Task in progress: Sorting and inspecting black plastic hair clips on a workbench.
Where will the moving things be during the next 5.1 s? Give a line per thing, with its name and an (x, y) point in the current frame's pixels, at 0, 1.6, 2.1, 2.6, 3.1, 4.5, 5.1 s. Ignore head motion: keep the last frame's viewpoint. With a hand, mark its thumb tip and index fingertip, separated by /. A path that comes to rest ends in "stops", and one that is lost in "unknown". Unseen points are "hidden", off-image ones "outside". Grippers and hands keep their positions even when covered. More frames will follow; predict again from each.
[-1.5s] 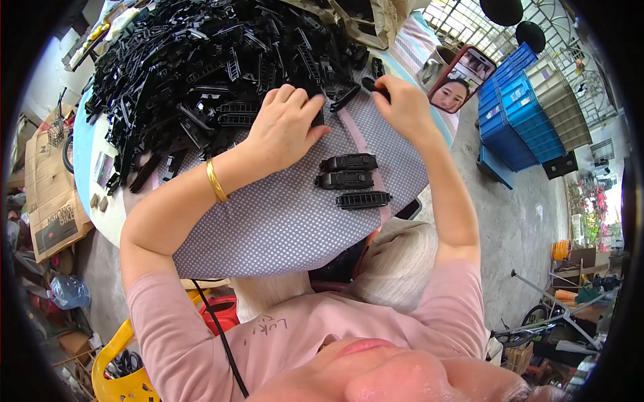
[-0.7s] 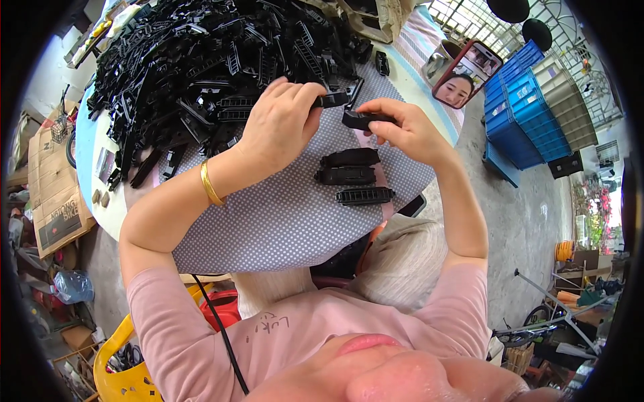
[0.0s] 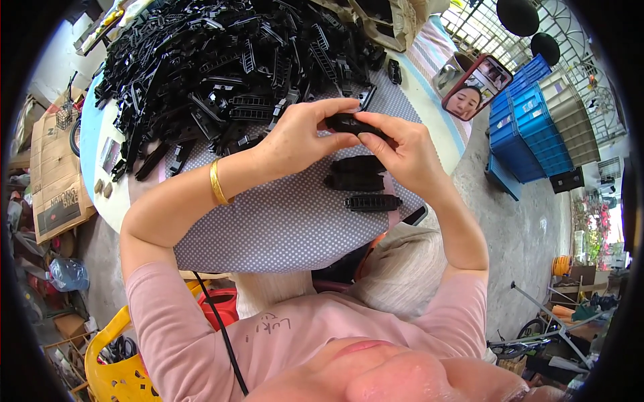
black hair clip half with spring: (343, 122) (357, 164) stops
black hair clip half with spring: (367, 97) (328, 112) (342, 109) (347, 98) (345, 113) (341, 152) (352, 150)
black hair clip cover half: (394, 71) (394, 71) (396, 76) (355, 137) (364, 120) hidden hidden
left hand: (345, 141)/(356, 103) (341, 120)/(336, 99) (346, 119)/(343, 102) (340, 99)/(347, 96) (346, 132)/(348, 110) (346, 140)/(338, 118) (307, 142)/(309, 130)
right hand: (364, 137)/(359, 116) (354, 126)/(348, 104) (409, 77)/(399, 68) (369, 130)/(358, 120) (365, 127)/(370, 104) (376, 137)/(368, 121) (383, 89)/(385, 63)

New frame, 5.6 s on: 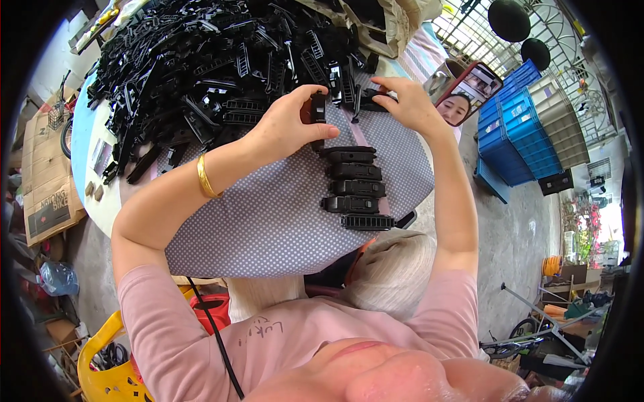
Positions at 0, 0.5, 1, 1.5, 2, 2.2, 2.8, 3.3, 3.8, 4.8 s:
black hair clip half with spring: (318, 119) (319, 108) (335, 108) (346, 121) (344, 127) (344, 133) (340, 148) (346, 160) stops
black hair clip cover half: (377, 98) (360, 119) (344, 121) (353, 137) hidden hidden hidden hidden hidden hidden
black hair clip cover half: hidden hidden hidden hidden (375, 103) (375, 103) (372, 96) (369, 113) (381, 104) (346, 123)
left hand: (333, 135)/(319, 94) (331, 103)/(328, 80) (328, 97)/(331, 97) (334, 143)/(348, 107) (332, 142)/(343, 113) (336, 143)/(343, 122) (342, 154)/(344, 135) (342, 114)/(346, 97) (330, 103)/(342, 100) (334, 130)/(337, 102)
right hand: (376, 99)/(373, 79) (372, 103)/(373, 103) (346, 116)/(357, 110) (351, 143)/(361, 96) (353, 140)/(356, 117) (382, 113)/(383, 89) (362, 100)/(375, 91) (354, 122)/(346, 98) (392, 90)/(369, 96) (352, 117)/(365, 89)

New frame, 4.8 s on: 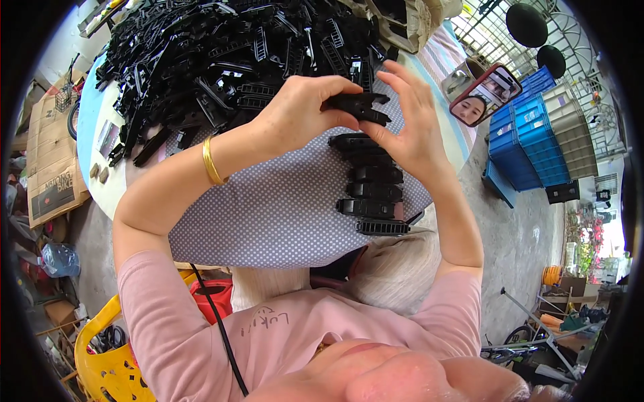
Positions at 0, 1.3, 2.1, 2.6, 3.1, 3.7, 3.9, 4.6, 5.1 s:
black hair clip half with spring: (357, 100) (362, 133) (354, 135) stops
black hair clip half with spring: hidden hidden (333, 52) (328, 60) (318, 40) (306, 45) (310, 50) (336, 49) (344, 71)
black hair clip cover half: hidden (395, 60) (365, 56) (339, 89) (341, 77) (338, 84) (342, 79) (351, 62) hidden
left hand: (351, 120)/(355, 93) (359, 134)/(350, 128) (336, 65)/(330, 59) (342, 82)/(339, 70) (330, 58)/(326, 41) (300, 33)/(313, 43) (304, 43)/(314, 40) (328, 67)/(327, 43) (330, 82)/(340, 59)
right hand: (370, 108)/(386, 81) (389, 70)/(394, 56) (357, 56)/(362, 46) (337, 76)/(332, 58) (354, 80)/(340, 58) (350, 83)/(338, 72) (353, 78)/(348, 67) (350, 64)/(360, 35) (349, 83)/(350, 59)

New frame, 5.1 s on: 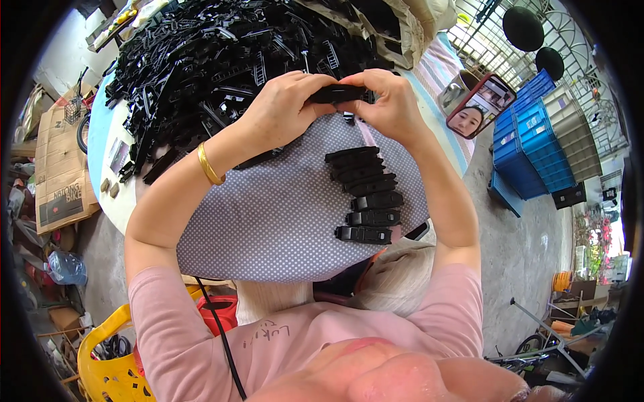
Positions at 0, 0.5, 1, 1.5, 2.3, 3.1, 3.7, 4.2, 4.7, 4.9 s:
black hair clip half with spring: (337, 93) (364, 176) (369, 188) (369, 188) (369, 188) (369, 188) hidden hidden hidden hidden
black toothed hair clip half: hidden hidden (319, 86) (322, 81) (322, 88) (359, 126) (341, 208) stops
black hair clip cover half: hidden (367, 88) (338, 90) (368, 65) (342, 92) hidden hidden hidden hidden hidden
black hair clip cover half: hidden hidden hidden hidden hidden hidden (380, 65) (384, 73) (349, 80) (345, 90)
black hair clip half: hidden hidden hidden hidden hidden hidden hidden (353, 105) (314, 74) (309, 75)
left hand: (326, 104)/(335, 81) (353, 190)/(369, 161) (331, 96)/(333, 91) (328, 100)/(329, 89) (326, 108)/(321, 82) (345, 134)/(349, 113) (340, 113)/(365, 102) (357, 124)/(347, 110) (338, 90)/(333, 82) (334, 87)/(329, 86)
right hand: (345, 104)/(345, 80) (361, 103)/(373, 80) (342, 86)/(337, 75) (379, 65)/(367, 56) (333, 102)/(332, 84) (371, 75)/(364, 65) (382, 70)/(378, 53) (380, 78)/(383, 63) (337, 101)/(341, 58) (330, 110)/(334, 62)

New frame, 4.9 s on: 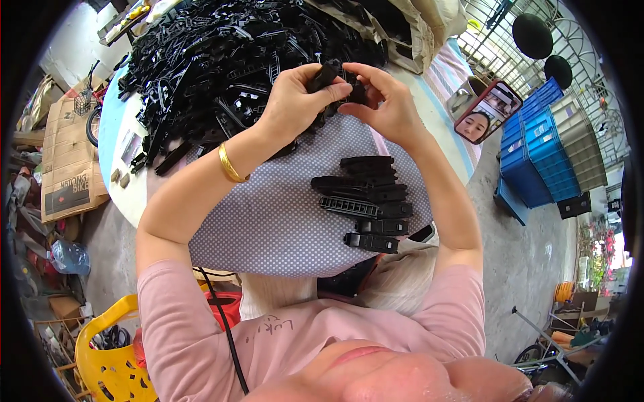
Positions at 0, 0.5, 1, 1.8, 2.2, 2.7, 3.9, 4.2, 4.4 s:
black hair clip cover half: (357, 92) (360, 96) (364, 96) (352, 99) (351, 100) (347, 100) (375, 82) (373, 79) (357, 87)
black hair clip half: (323, 76) (315, 71) (213, 24) hidden hidden hidden hidden hidden hidden
black hair clip half with spring: hidden hidden hidden (330, 80) (312, 65) (317, 64) (299, 59) (323, 75) (334, 85)
left hand: (346, 89)/(341, 88) (342, 73)/(341, 79) (231, 14)/(232, 16) (343, 97)/(337, 91) (331, 78)/(330, 82) (331, 82)/(334, 66) (297, 34)/(316, 49) (320, 64)/(332, 70) (328, 71)/(334, 77)
right hand: (342, 112)/(347, 65) (348, 108)/(345, 72) (358, 99)/(350, 68) (340, 119)/(342, 69) (338, 121)/(339, 76) (342, 113)/(341, 62) (377, 78)/(370, 54) (376, 78)/(370, 56) (357, 88)/(353, 70)

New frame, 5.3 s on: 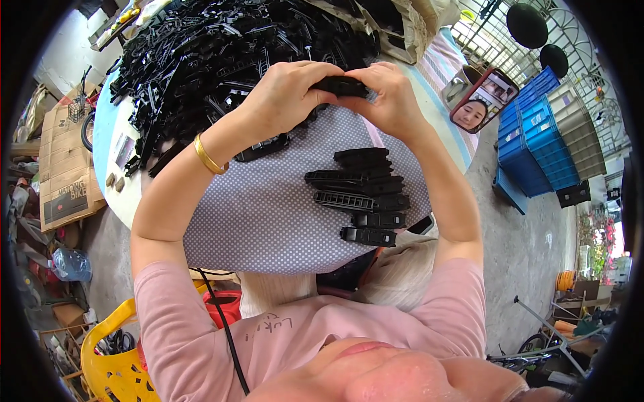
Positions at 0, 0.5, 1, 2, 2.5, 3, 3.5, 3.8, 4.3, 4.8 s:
black hair clip half with spring: (340, 86) (369, 166) stops
black hair clip half with spring: hidden hidden hidden (321, 86) (326, 72) (337, 73) (350, 80) (380, 205) (380, 194) (380, 194)
black hair clip cover half: hidden hidden (374, 41) (335, 71) (338, 81) hidden hidden hidden hidden hidden
left hand: (330, 94)/(337, 74) (361, 165)/(378, 145) (318, 114)/(312, 102) (317, 74)/(324, 64) (320, 81)/(322, 59) (327, 82)/(329, 54) (340, 91)/(346, 67) (363, 214)/(390, 197) (366, 161)/(368, 146) (324, 123)/(315, 100)
right hand: (342, 108)/(343, 75) (382, 67)/(386, 62) (374, 46)/(381, 38) (351, 82)/(340, 68) (351, 81)/(340, 71) (340, 92)/(347, 59) (362, 72)/(351, 60) (329, 93)/(320, 85) (390, 16)/(382, 15) (506, 248)/(513, 247)

